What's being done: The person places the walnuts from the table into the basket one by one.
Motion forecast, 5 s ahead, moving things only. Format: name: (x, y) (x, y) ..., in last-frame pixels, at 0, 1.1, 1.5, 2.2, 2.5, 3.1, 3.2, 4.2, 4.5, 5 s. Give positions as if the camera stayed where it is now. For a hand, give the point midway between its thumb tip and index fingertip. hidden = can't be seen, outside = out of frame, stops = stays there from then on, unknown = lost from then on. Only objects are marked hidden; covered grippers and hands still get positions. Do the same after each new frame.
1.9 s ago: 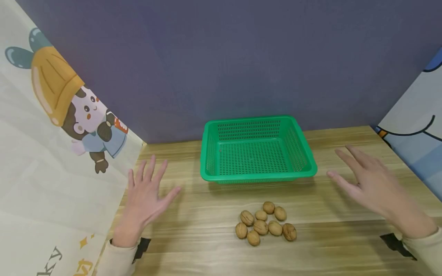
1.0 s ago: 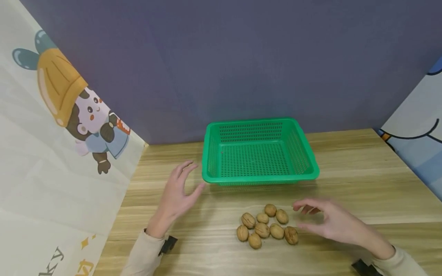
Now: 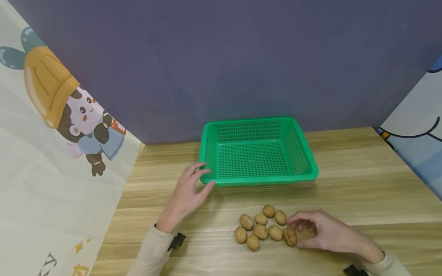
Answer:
dark brown walnut: (290, 237) (291, 235) (293, 216) (284, 177) (274, 156) (253, 138) (251, 138) (255, 150) (255, 153) (253, 154)
right hand: (295, 237) (294, 236) (297, 218) (287, 178) (277, 158) (255, 137) (254, 137) (256, 150) (256, 151) (260, 143)

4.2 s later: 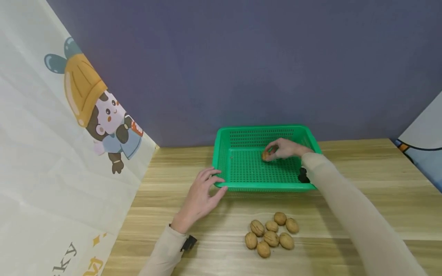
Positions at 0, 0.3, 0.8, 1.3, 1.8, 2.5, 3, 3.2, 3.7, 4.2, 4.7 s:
light brown walnut: (292, 225) (292, 225) (292, 225) (292, 225) (292, 225) (292, 225) (292, 225) (292, 225) (291, 225) (296, 210) (294, 174)
right hand: (268, 156) (268, 157) (272, 148) (284, 155) (301, 186) (294, 223) (292, 227) (293, 227) (294, 227) (297, 213) (297, 177)

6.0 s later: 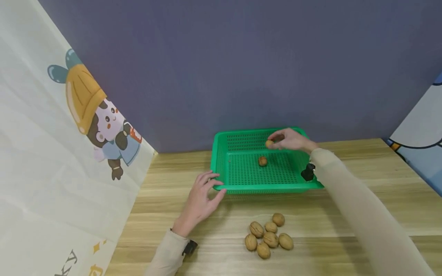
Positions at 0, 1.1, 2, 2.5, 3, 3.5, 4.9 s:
light brown walnut: (270, 144) (270, 157) stops
light brown walnut: (286, 242) (286, 242) (286, 242) (286, 242) (286, 242) (286, 242) (290, 229)
right hand: (271, 144) (271, 155) (270, 144) (277, 173) (282, 216) (289, 236) (293, 231)

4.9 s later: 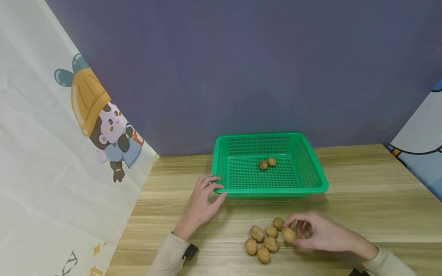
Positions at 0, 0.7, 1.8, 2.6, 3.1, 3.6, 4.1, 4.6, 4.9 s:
light brown walnut: (289, 235) (289, 198) (271, 147) (266, 151) (266, 153) stops
right hand: (292, 238) (290, 201) (273, 148) (269, 151) (269, 153) (268, 155) (265, 148) (269, 150) (270, 162)

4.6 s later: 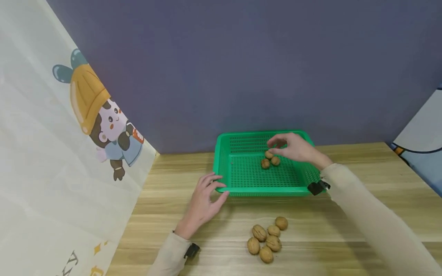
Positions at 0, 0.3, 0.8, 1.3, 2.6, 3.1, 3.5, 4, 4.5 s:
round brown walnut: (281, 223) (281, 223) (281, 223) (281, 223) (282, 222) (286, 221) (287, 206) (280, 166) (262, 147)
right hand: (271, 149) (273, 161) (277, 206) (283, 216) (285, 224) (289, 222) (291, 208) (285, 168) (266, 146)

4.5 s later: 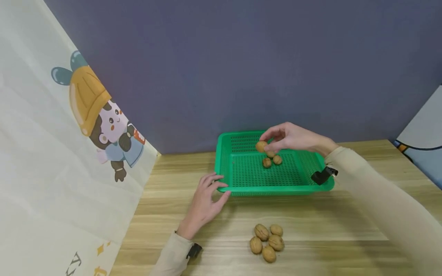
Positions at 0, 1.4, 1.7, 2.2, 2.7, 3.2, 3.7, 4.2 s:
round brown walnut: (262, 146) (261, 155) (261, 158) stops
right hand: (266, 145) (263, 154) (262, 155) (263, 146) (259, 159) (255, 212) (260, 233) (272, 234)

